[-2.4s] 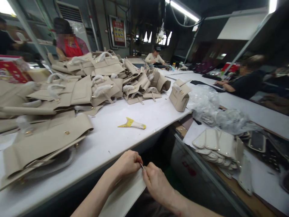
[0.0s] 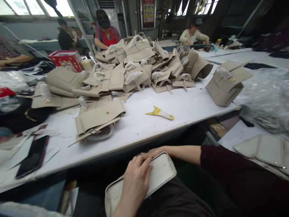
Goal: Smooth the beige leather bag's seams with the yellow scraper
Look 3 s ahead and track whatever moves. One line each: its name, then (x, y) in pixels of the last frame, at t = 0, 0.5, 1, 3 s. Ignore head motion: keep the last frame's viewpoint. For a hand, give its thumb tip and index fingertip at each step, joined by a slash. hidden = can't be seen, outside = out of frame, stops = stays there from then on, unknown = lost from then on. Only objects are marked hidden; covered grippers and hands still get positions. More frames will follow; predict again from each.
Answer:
beige leather bag: (145, 182) (142, 182) (140, 186) (144, 188)
left hand: (148, 166)/(152, 159) (149, 170)/(158, 157) (152, 173)/(158, 158) (120, 174)/(119, 183)

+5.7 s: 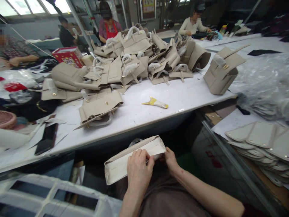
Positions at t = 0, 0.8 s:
right hand: (162, 146)/(160, 152) (156, 170)/(150, 161)

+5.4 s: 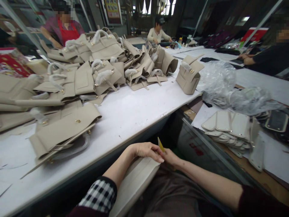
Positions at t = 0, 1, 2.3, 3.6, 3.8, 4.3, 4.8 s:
yellow scraper: (164, 152) (171, 174) (166, 161) (167, 143) (167, 140) (157, 144) (157, 143)
left hand: (162, 164)/(164, 159) (160, 163)/(163, 154) (145, 151)/(148, 152) (147, 151)/(148, 156) (148, 152)/(145, 149) (150, 153)/(140, 139) (148, 151)/(148, 153)
right hand: (160, 152)/(162, 150) (159, 164)/(172, 179) (158, 155)/(158, 162) unknown

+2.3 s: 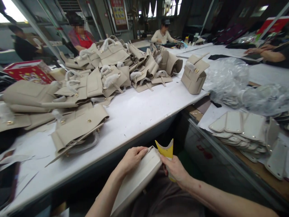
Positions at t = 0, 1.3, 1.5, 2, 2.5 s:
yellow scraper: (168, 159) (170, 142) (170, 139) (160, 143) (160, 142)
left hand: (148, 149)/(151, 150) (149, 149)/(151, 154) (150, 150)/(148, 147) (152, 151)/(144, 138) (151, 148)/(151, 151)

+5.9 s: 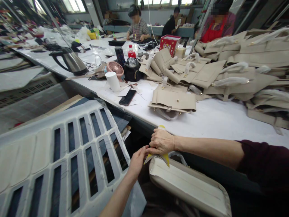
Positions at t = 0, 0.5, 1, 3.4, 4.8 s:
beige leather bag: (190, 187) (190, 185) (192, 187) hidden (195, 186)
yellow scraper: (160, 151) (164, 153) (170, 160) (152, 190) hidden
left hand: (149, 148)/(152, 149) (157, 159)/(152, 169) (156, 149)/(162, 159) unknown
right hand: (147, 152)/(156, 148) (150, 151)/(159, 151) (157, 153)/(165, 157) (151, 177)/(139, 181) unknown

